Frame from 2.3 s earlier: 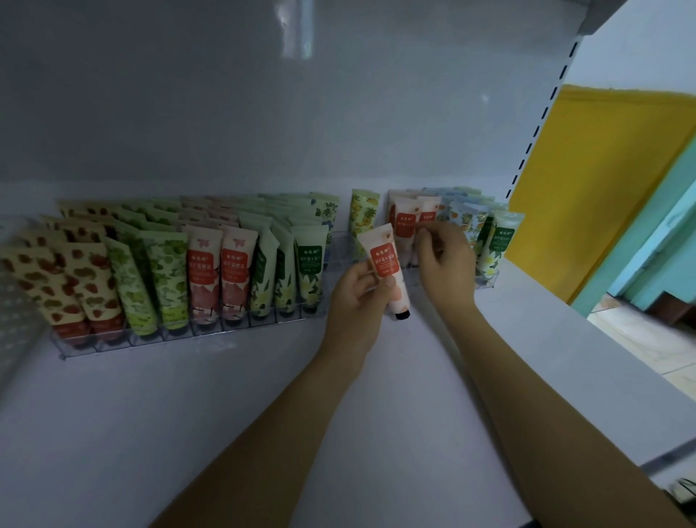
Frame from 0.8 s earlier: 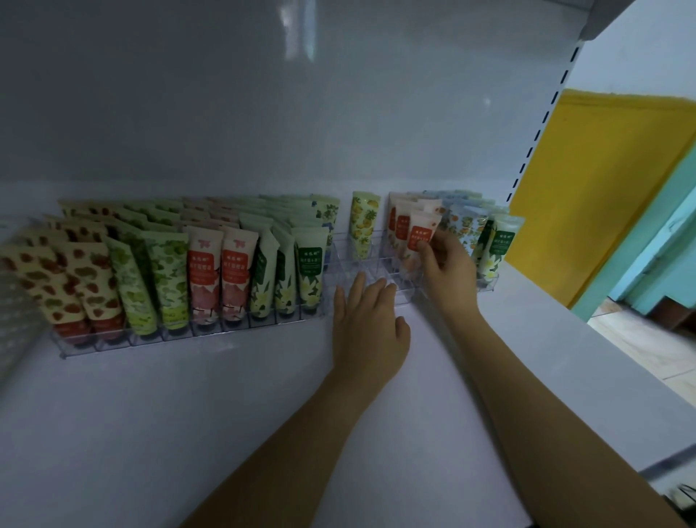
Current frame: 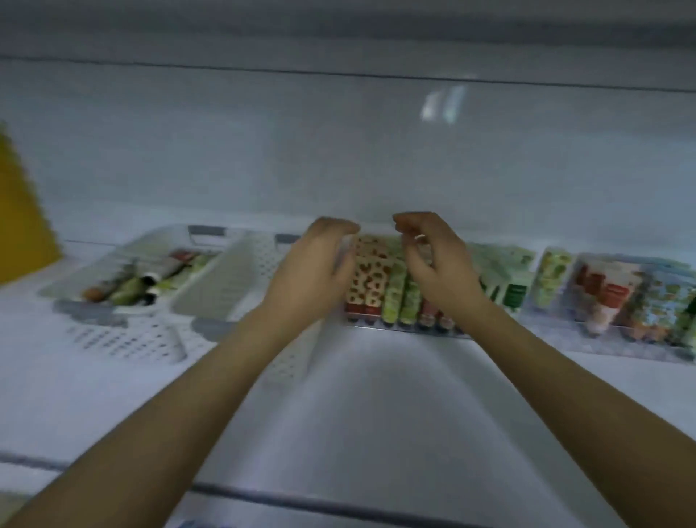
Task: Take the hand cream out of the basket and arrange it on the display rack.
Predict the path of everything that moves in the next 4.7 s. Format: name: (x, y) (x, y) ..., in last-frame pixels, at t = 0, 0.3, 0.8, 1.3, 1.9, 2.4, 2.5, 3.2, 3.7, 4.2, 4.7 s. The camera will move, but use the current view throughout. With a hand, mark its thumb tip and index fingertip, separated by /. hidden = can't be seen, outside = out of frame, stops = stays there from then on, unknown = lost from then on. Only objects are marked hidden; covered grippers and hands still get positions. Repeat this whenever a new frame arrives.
peach-pink hand cream tube with red label: hidden hidden (172, 257) (168, 254) (252, 187) (541, 262) (574, 284) (545, 295) (549, 296) stops
yellow-green patterned hand cream tube: hidden hidden (194, 270) (185, 256) (295, 180) (573, 276) (606, 299) (643, 256) (591, 272) (583, 268) (573, 271)
left hand: (348, 250)/(353, 230) (177, 255)/(188, 246) (162, 265)/(165, 255) (170, 259)/(165, 248) (265, 225)/(254, 192) (548, 304)/(534, 266) (576, 327)/(564, 289) (566, 323)/(546, 298) (567, 327)/(548, 301) stops
right hand: (403, 235)/(391, 218) (238, 266)/(226, 252) (192, 255)/(207, 258) (194, 256)/(207, 254) (292, 213)/(294, 195) (538, 302)/(561, 283) (567, 321)/(594, 302) (620, 256)/(624, 266) (586, 280)/(608, 281) (585, 283)/(610, 259) (574, 277)/(586, 260)

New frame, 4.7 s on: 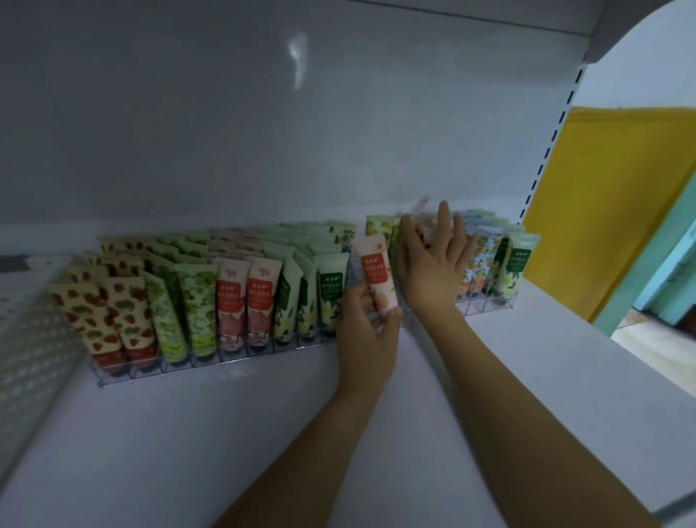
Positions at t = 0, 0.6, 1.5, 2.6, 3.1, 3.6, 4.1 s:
peach-pink hand cream tube with red label: (376, 274) (378, 274) (383, 272) (462, 256) (453, 263) stops
left hand: (395, 308)/(378, 278) (397, 307)/(382, 281) (395, 305)/(385, 278) (408, 329)/(408, 290) (410, 327)/(408, 297) outside/(56, 216) outside
right hand: (401, 244)/(409, 222) (408, 229)/(408, 217) (417, 205)/(412, 190) (463, 253)/(472, 245) (470, 243)/(487, 221) (136, 249)/(129, 217) outside

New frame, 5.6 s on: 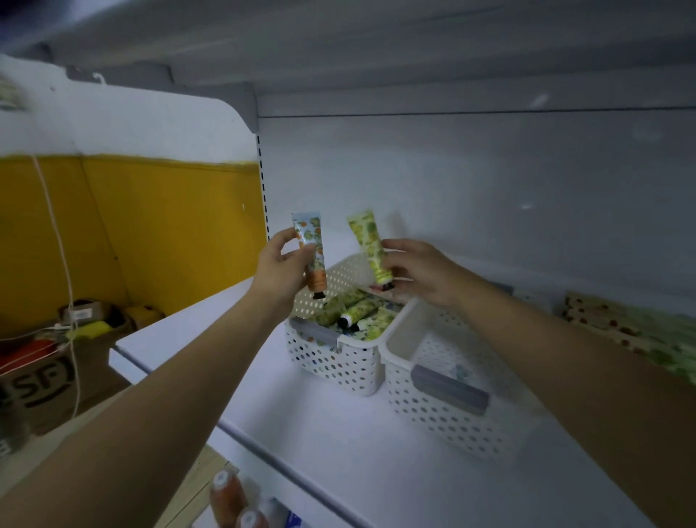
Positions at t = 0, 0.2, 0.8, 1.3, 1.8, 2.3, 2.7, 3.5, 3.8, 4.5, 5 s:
blue and orange hand cream tube: (311, 253) (379, 242) outside outside outside outside outside outside outside outside outside
yellow-green patterned hand cream tube: (371, 248) (424, 250) outside outside outside outside outside outside stops
left hand: (312, 243)/(302, 230) (370, 230)/(367, 214) outside outside outside outside outside outside outside (586, 302)/(584, 281) (351, 300)/(356, 289)
right hand: (376, 264)/(372, 249) (432, 266)/(422, 249) outside outside outside outside outside outside outside (663, 350)/(628, 316) (381, 288)/(372, 283)

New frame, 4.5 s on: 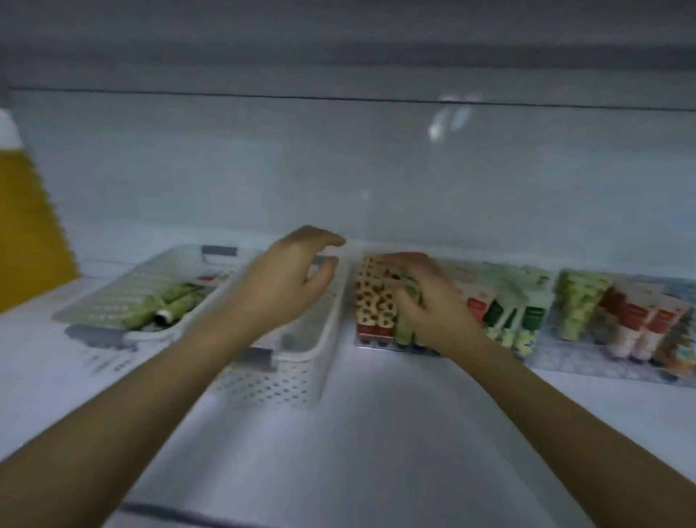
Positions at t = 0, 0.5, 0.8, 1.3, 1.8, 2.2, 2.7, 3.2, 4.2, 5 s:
yellow-green patterned hand cream tube: hidden hidden (209, 321) (204, 321) (215, 240) (383, 235) (616, 338) (605, 350) (605, 309) (614, 299)
yellow-green patterned hand cream tube: hidden hidden (185, 302) (187, 301) (172, 244) (346, 224) (588, 332) (566, 345) (571, 337) (568, 332)
left hand: (336, 256)/(341, 240) (166, 294)/(175, 281) (180, 310)/(181, 294) (185, 309)/(183, 298) (167, 271)/(172, 256) (343, 257)/(344, 231) (573, 365)/(580, 341) (558, 371)/(564, 348) (568, 365)/(567, 339) (567, 360)/(567, 336)
right hand: (393, 284)/(380, 263) (188, 276)/(185, 272) (198, 312)/(212, 292) (194, 317)/(218, 309) (218, 227)/(217, 225) (382, 218)/(391, 207) (612, 326)/(623, 314) (596, 356)/(600, 349) (617, 314)/(630, 310) (586, 313)/(575, 310)

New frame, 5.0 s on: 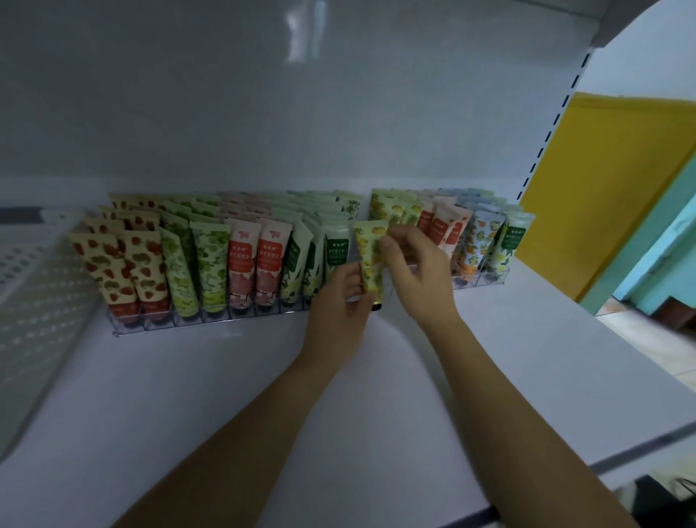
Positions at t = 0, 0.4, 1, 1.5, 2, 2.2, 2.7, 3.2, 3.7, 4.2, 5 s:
yellow-green patterned hand cream tube: (371, 261) (406, 239) (401, 238) stops
yellow-green patterned hand cream tube: hidden hidden hidden hidden hidden hidden outside outside outside outside (390, 270)
peach-pink hand cream tube with red label: outside outside outside outside outside outside outside outside outside (17, 147) (452, 258)
left hand: (374, 290)/(372, 264) (382, 301)/(383, 271) (383, 309)/(390, 285) (382, 304)/(388, 279) outside outside outside outside outside outside (398, 275)/(397, 256)
right hand: (382, 237)/(376, 235) (414, 227)/(419, 217) (409, 231)/(413, 221) (420, 231)/(425, 209) outside outside outside outside outside (3, 191)/(35, 191) (447, 273)/(442, 271)

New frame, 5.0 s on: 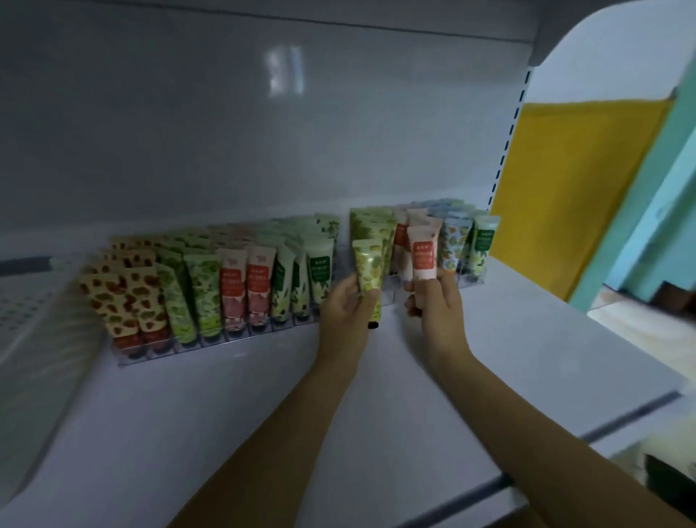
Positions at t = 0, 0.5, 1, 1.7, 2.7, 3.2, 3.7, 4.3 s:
yellow-green patterned hand cream tube: (370, 280) (362, 273) (366, 274) (379, 273) (397, 248) (396, 247) (392, 245) hidden
peach-pink hand cream tube with red label: (423, 263) (451, 221) (430, 245) (419, 232) (419, 232) (419, 232) (419, 232) hidden
left hand: (377, 284)/(375, 266) (370, 281)/(367, 264) (371, 283)/(366, 263) (379, 289)/(379, 263) (386, 314)/(374, 284) (387, 318)/(374, 298) (374, 310)/(371, 286) outside
right hand: (423, 277)/(417, 276) (442, 237)/(443, 228) (426, 257)/(430, 248) (389, 261)/(386, 258) (403, 243)/(409, 239) (393, 256)/(392, 237) (388, 258)/(380, 243) outside

